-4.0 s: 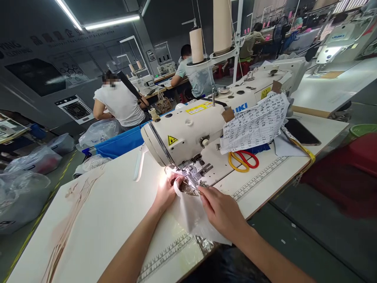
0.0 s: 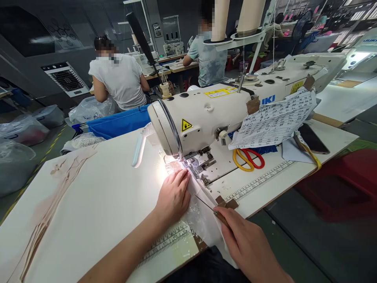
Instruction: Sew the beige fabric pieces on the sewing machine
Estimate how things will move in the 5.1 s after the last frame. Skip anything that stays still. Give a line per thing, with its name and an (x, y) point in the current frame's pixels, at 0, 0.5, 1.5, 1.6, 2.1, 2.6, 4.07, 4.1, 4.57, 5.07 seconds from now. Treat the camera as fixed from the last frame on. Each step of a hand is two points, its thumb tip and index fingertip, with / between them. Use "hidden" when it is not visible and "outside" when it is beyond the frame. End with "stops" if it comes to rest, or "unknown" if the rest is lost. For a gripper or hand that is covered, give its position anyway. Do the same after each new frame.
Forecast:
pale beige fabric piece: (204, 212) (205, 210) (197, 198) (195, 197) (197, 197) (200, 194) (198, 190) (197, 190) (186, 178) (185, 178)
wooden-handled awl: (217, 214) (212, 209) (202, 197) (202, 197) (203, 201) (220, 195) (223, 196) (222, 196) (198, 198) (192, 189)
left hand: (185, 187)/(192, 175) (190, 192)/(194, 180) (184, 185)/(190, 173) (181, 182)/(189, 173) (190, 191)/(195, 180) (193, 192)/(195, 180) (190, 187)/(193, 176) (190, 187)/(192, 176) (185, 183)/(189, 177) (181, 182)/(188, 174)
right hand: (228, 219)/(213, 211) (223, 214)/(210, 206) (213, 204)/(201, 198) (213, 204)/(201, 198) (211, 207)/(200, 200) (220, 198)/(213, 195) (218, 197)/(214, 188) (218, 198)/(213, 190) (196, 195)/(190, 192) (193, 191)/(189, 186)

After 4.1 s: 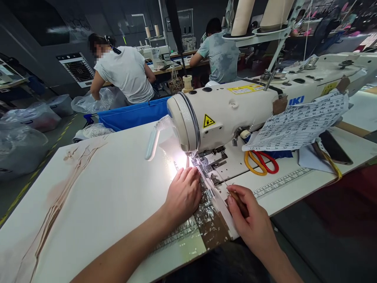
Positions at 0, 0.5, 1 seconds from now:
pale beige fabric piece: (207, 189) (196, 176) (195, 176)
wooden-handled awl: (234, 197) (209, 197) (203, 188)
left hand: (200, 185)/(202, 174) (195, 181)/(198, 175) (191, 179)/(197, 172)
right hand: (230, 199)/(224, 191) (207, 194)/(200, 190) (204, 189)/(199, 185)

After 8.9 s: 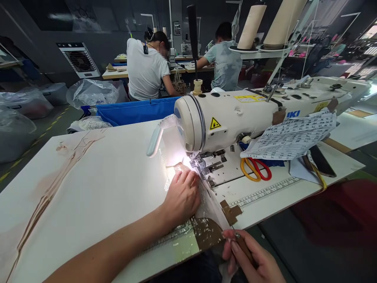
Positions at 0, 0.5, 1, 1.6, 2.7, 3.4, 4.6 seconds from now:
pale beige fabric piece: (209, 204) (210, 203) (210, 206) (203, 200) (201, 199) (201, 195) (201, 194)
wooden-handled awl: (242, 244) (235, 240) (228, 236) (208, 183) (206, 182) (207, 180) (208, 180)
left hand: (197, 190)/(200, 182) (195, 182)/(197, 176) (190, 167)/(190, 173) (199, 167)/(193, 174) (193, 169)/(192, 172) stops

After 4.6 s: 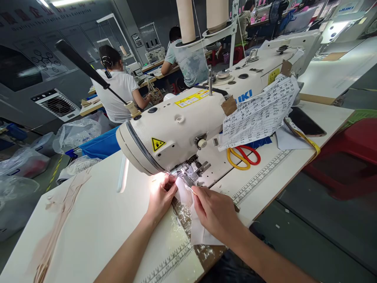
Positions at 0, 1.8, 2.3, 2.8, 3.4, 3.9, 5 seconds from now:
pale beige fabric piece: (191, 208) (206, 214) (205, 215) (213, 228) (204, 229) (206, 234) (196, 226)
wooden-handled awl: (193, 190) hidden hidden hidden (221, 222) (219, 218) (206, 204)
left hand: (176, 181)/(176, 186) (181, 200)/(188, 186) (175, 198)/(184, 186) (179, 194)/(185, 186) (176, 193)/(184, 185) (174, 194)/(185, 186) (178, 196)/(186, 189)

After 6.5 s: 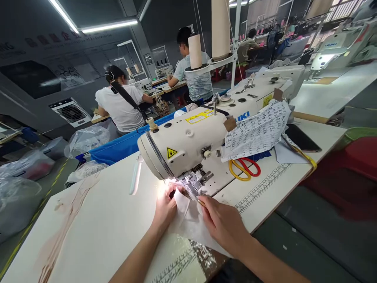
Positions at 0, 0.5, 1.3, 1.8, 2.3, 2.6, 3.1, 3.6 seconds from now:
pale beige fabric piece: (191, 219) (190, 217) (190, 218) (191, 219) (193, 228) (207, 240) (208, 239) (207, 235)
wooden-handled awl: (199, 200) (198, 200) (197, 199) (198, 198) (206, 211) (229, 247) (225, 239) (219, 233)
left hand: (183, 187)/(183, 195) (183, 186)/(183, 194) (185, 188)/(184, 192) (184, 187)/(184, 193) (179, 197)/(189, 195) (185, 204)/(193, 197) (188, 208)/(193, 195) (190, 211)/(193, 195)
right hand: (205, 206)/(198, 201) (205, 205)/(198, 203) (203, 204)/(197, 202) (204, 204)/(199, 203) (213, 217)/(206, 211) (236, 252)/(221, 242) (234, 247)/(219, 239) (226, 236)/(216, 231)

